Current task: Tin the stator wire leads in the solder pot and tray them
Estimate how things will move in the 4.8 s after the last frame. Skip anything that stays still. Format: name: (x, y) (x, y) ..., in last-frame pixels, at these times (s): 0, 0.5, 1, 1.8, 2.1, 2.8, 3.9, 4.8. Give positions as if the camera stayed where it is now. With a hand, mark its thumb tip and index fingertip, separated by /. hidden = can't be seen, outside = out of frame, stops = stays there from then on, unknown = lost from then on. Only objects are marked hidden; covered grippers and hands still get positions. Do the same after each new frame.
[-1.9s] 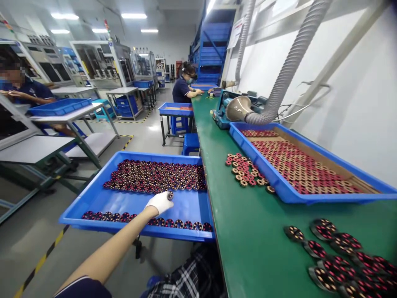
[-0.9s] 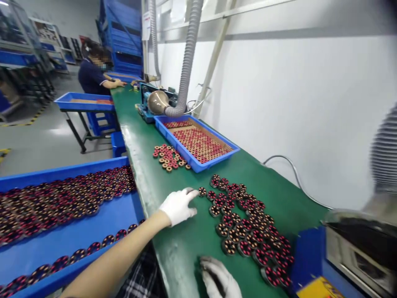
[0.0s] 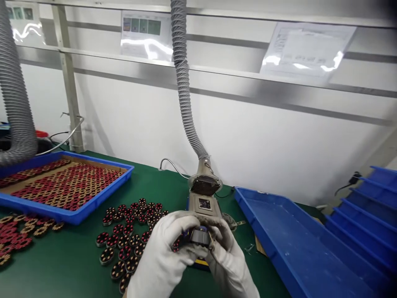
black stator with copper windings: (199, 237) (201, 252) (196, 247) (197, 241) (193, 236) (199, 243) (195, 239) (199, 248)
left hand: (193, 244)/(199, 224) (207, 265)/(201, 247) (198, 250)/(197, 240) (188, 242)/(196, 232) (179, 233)/(187, 222) (187, 243)/(193, 236) (171, 231)/(177, 226) (175, 239)/(181, 238)
right hand: (213, 243)/(207, 224) (234, 235)/(222, 231) (225, 232)/(231, 226) (196, 236)/(192, 224) (194, 238)/(193, 220) (203, 236)/(194, 226) (200, 236)/(191, 223) (205, 243)/(197, 225)

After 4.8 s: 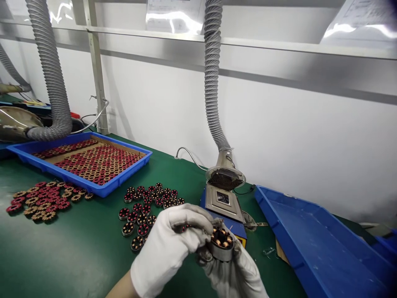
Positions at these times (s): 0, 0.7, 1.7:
black stator with copper windings: (221, 244) (218, 238) (211, 238)
left hand: (202, 233)/(210, 235) (210, 231)/(213, 205) (208, 222)/(209, 208)
right hand: (238, 245)/(225, 222) (208, 243)/(230, 235) (206, 245)/(215, 242)

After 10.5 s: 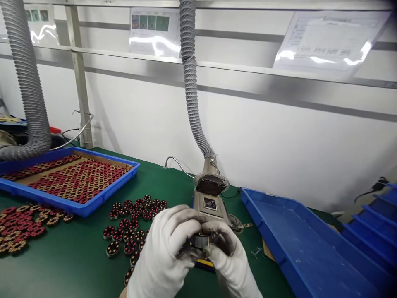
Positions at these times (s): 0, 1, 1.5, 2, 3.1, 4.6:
black stator with copper windings: (202, 240) (198, 247) (201, 274) (198, 250) (194, 238) (195, 235)
left hand: (201, 256)/(200, 224) (188, 248)/(197, 241) (199, 277)/(205, 257) (198, 252)/(200, 247) (191, 240)/(196, 221) (180, 236)/(187, 229)
right hand: (206, 245)/(205, 229) (233, 230)/(234, 227) (211, 268)/(212, 262) (215, 241)/(215, 230) (199, 230)/(197, 214) (190, 235)/(188, 218)

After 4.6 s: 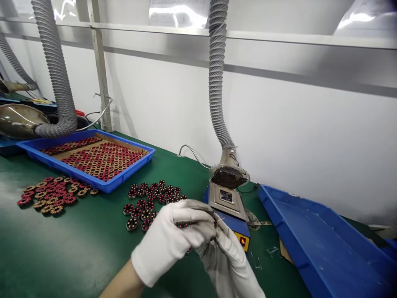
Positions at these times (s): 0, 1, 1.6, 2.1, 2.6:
black stator with copper windings: (212, 225) (213, 232) (214, 236) (219, 224) (218, 229)
left hand: (203, 227)/(213, 222) (207, 232)/(214, 229) (189, 218)/(197, 216) (196, 225)/(207, 231) (194, 209)/(198, 205)
right hand: (216, 229)/(212, 209) (227, 229)/(214, 219) (229, 239)/(217, 215) (219, 234)/(228, 213) (211, 233)/(225, 238)

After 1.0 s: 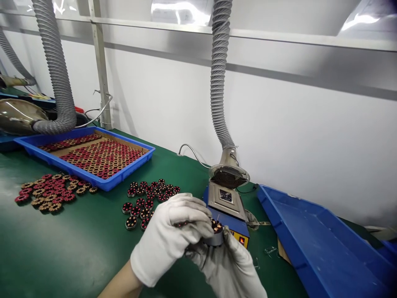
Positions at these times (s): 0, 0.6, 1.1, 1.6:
black stator with copper windings: (214, 232) (215, 236) (221, 224) (219, 229)
left hand: (208, 232)/(216, 229) (190, 218)/(199, 216) (198, 225)/(209, 232) (196, 209)/(200, 205)
right hand: (229, 229)/(215, 219) (230, 239)/(218, 215) (221, 235)/(229, 213) (212, 233)/(226, 239)

